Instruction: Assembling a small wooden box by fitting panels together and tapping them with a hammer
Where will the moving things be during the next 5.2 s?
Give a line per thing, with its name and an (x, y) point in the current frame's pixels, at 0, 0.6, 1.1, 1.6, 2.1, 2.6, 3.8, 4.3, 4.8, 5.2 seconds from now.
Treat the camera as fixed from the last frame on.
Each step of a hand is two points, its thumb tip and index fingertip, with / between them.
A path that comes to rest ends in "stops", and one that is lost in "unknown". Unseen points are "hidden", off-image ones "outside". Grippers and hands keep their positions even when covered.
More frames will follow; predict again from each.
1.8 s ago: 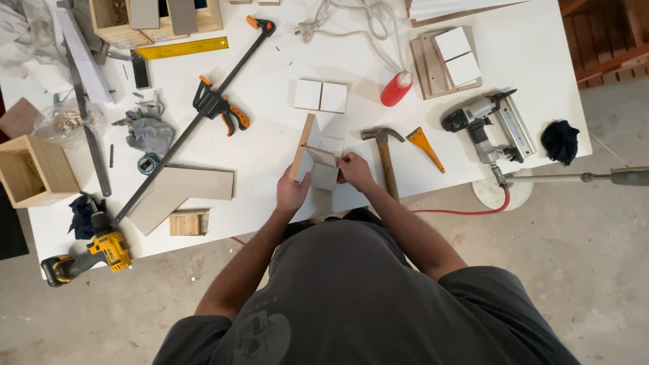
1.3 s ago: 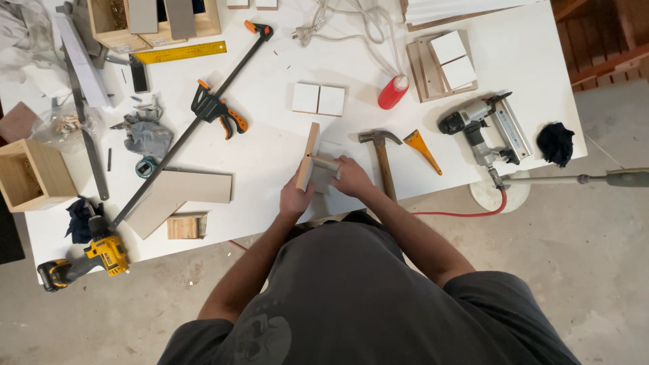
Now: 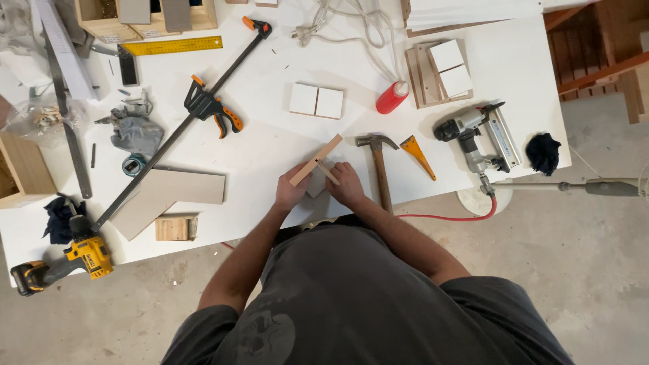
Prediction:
claw hammer with wooden handle: (380, 163) (380, 163) (381, 169) (389, 165) (359, 183) (363, 189) (391, 170) (382, 169) (384, 181) (384, 181)
white wooden panel assembly: (320, 167) (321, 164) (322, 164) (323, 164) (323, 164) (324, 165) (316, 162) (314, 155) (314, 156) (317, 169)
left hand: (311, 173)/(310, 161) (310, 175)/(308, 165) (311, 174)/(308, 165) (309, 175)/(310, 164) (309, 176)/(309, 165) (309, 176)/(308, 165) (304, 170)/(299, 160) (301, 160)/(295, 148) (296, 160)/(290, 151) (271, 128)/(261, 105)
right hand: (330, 174)/(333, 179) (341, 179)/(337, 172) (363, 155)/(367, 139) (382, 175)/(392, 169) (364, 200)/(370, 186) (366, 205)/(371, 188) (382, 178)/(392, 170) (377, 175)/(386, 164) (327, 121)/(334, 88) (346, 116)/(344, 79)

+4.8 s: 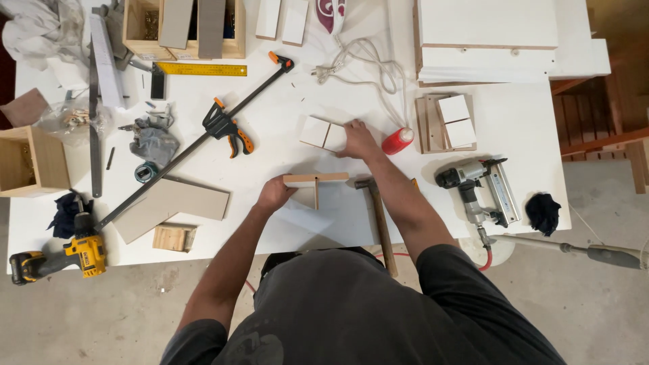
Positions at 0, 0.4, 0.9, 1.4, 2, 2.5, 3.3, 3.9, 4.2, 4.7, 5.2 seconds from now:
claw hammer with wooden handle: (379, 211) (379, 211) (379, 211) (379, 211) (379, 211) (379, 211) (386, 214) (347, 215) (344, 216) (343, 221) (343, 214)
white wooden panel assembly: (315, 187) (314, 203) (314, 203) (314, 203) (313, 215) (317, 214) (318, 206) stops
small white grooved panel: (324, 134) (329, 133) (322, 182) (314, 191) stops
left hand: (298, 188)/(293, 178) (277, 158)/(271, 135) (296, 186)/(318, 168) (289, 219)/(306, 173) (299, 221)/(307, 174) (311, 222)/(312, 177) stops
right hand: (333, 155)/(344, 125) (350, 155)/(351, 122) (337, 199)/(347, 177) (336, 216)/(337, 186) (336, 216)/(324, 186) (337, 216)/(324, 188) (377, 217)/(390, 216) (347, 238)/(355, 218) (345, 238)/(353, 218) (346, 245)/(353, 222) (345, 237)/(353, 215)

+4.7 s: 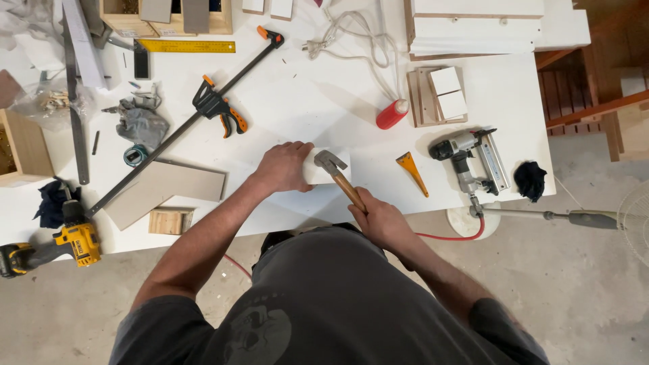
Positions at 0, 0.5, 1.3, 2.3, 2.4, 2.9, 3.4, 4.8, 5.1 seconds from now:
claw hammer with wooden handle: (347, 188) (347, 181) (348, 175) (384, 176) (379, 181) (376, 180) (387, 196) (380, 176) (359, 165)
white wooden panel assembly: (317, 173) (317, 173) (317, 169) (307, 163) (305, 154) (317, 138) (310, 136) (299, 122) (295, 123)
small white grooved panel: (316, 165) (316, 165) (316, 162) (305, 158) (303, 150) (313, 130) (306, 125) (296, 113) (294, 115)
left hand: (309, 191)/(311, 150) (308, 189)/(310, 148) (308, 189)/(311, 147) (284, 157)/(310, 126) (284, 153)/(293, 121) (311, 165)/(324, 120) (286, 158)/(307, 114) (287, 139)/(291, 97) (287, 140)/(283, 94)
right hand: (351, 210)/(356, 189) (348, 203)/(355, 183) (350, 200)/(355, 184) (379, 189)/(389, 180) (377, 195)/(387, 186) (373, 194)/(384, 185) (341, 149)/(346, 120) (378, 194)/(389, 190) (357, 175)/(365, 183)

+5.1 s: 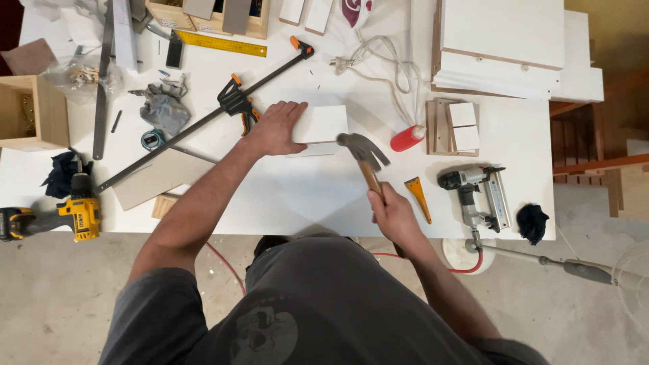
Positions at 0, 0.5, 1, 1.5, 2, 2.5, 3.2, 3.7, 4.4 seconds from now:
claw hammer with wooden handle: (373, 182) (344, 149) (344, 148) (345, 158) (377, 161) (381, 200) (393, 214) stops
white wooden panel assembly: (315, 133) (312, 128) (315, 130) (314, 127) (317, 130) (324, 129) (328, 139) (343, 148) (330, 153)
small white grooved panel: (315, 125) (313, 119) (314, 122) (314, 119) (316, 122) (323, 124) (271, 129) (288, 141) (271, 145)
left hand: (305, 148)/(308, 103) (305, 147)/(307, 105) (305, 148)/(305, 105) (304, 147)/(304, 104) (303, 147)/(304, 104) (317, 148)/(326, 102) (277, 114)/(278, 113) (288, 123)/(290, 113) (264, 128)/(280, 128)
right hand: (369, 192)/(375, 201) (347, 170)/(356, 172) (344, 166)/(353, 169) (345, 176)/(355, 176) (371, 172)/(374, 180) (379, 211)/(390, 208) (396, 156)/(396, 121) (404, 150)/(397, 125) (401, 160)/(400, 122)

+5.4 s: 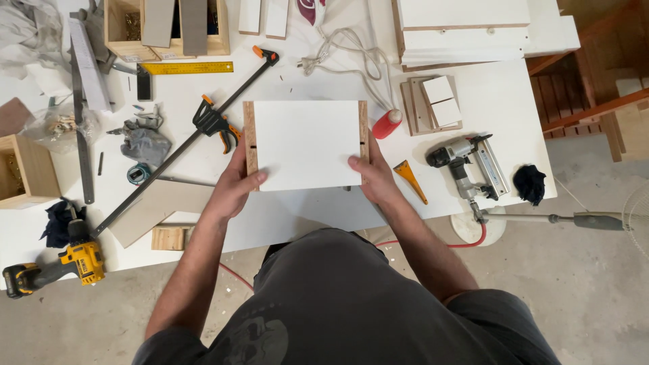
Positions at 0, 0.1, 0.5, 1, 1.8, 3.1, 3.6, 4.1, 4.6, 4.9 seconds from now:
claw hammer with wooden handle: (371, 203) (371, 203) (371, 203) (371, 203) (371, 203) (369, 187) (338, 164) (335, 160) (342, 178) (347, 210)
white wooden panel assembly: (306, 145) (307, 144) (303, 150) (301, 152) (292, 163) (300, 170) stops
small white grooved panel: (250, 145) (251, 145) (248, 148) (244, 154) (255, 168) (297, 205) stops
left hand: (265, 168)/(247, 131) (266, 178)/(247, 131) (264, 185)/(245, 137) (267, 193)/(243, 139) (271, 172)/(254, 163) (309, 188)/(301, 145) (291, 196)/(301, 144) (293, 198)/(301, 143) (296, 199)/(305, 147) (298, 203)/(313, 154)
right hand: (347, 159)/(364, 124) (349, 161)/(363, 127) (340, 181)/(358, 131) (337, 186)/(360, 123) (317, 166)/(329, 145) (364, 187)/(382, 183) (337, 173)/(345, 174) (332, 171)/(340, 173) (338, 188)/(346, 189) (343, 218)/(349, 216)

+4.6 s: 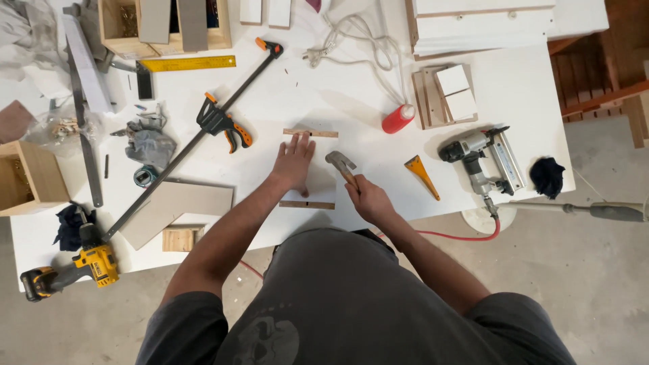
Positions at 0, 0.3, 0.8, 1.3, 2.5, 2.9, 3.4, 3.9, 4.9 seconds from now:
claw hammer with wooden handle: (352, 181) (357, 215) (353, 213) (351, 172) (382, 189) (387, 193) (387, 193) (385, 190) (382, 186)
white wooden panel assembly: (309, 169) (309, 171) (309, 170) (310, 170) (311, 169) (309, 154) (309, 146) (331, 158) (313, 168)
small white grooved panel: (307, 205) (307, 207) (306, 207) (308, 206) (312, 206) (316, 204) (318, 204) (323, 211) (313, 164)
left hand: (304, 201)/(312, 146) (306, 205)/(321, 154) (306, 205)/(323, 154) (306, 204)/(324, 154) (302, 171)/(293, 177) (297, 163)/(290, 166) (294, 159)/(286, 159) (308, 179)/(293, 175) (301, 192)/(303, 158)
right hand: (347, 190)/(355, 190) (352, 220)/(359, 217) (348, 218)/(354, 213) (345, 177)/(353, 178) (362, 190)/(372, 181) (338, 200)/(340, 189) (347, 200)/(347, 177) (372, 175)/(377, 137) (374, 186)/(387, 174)

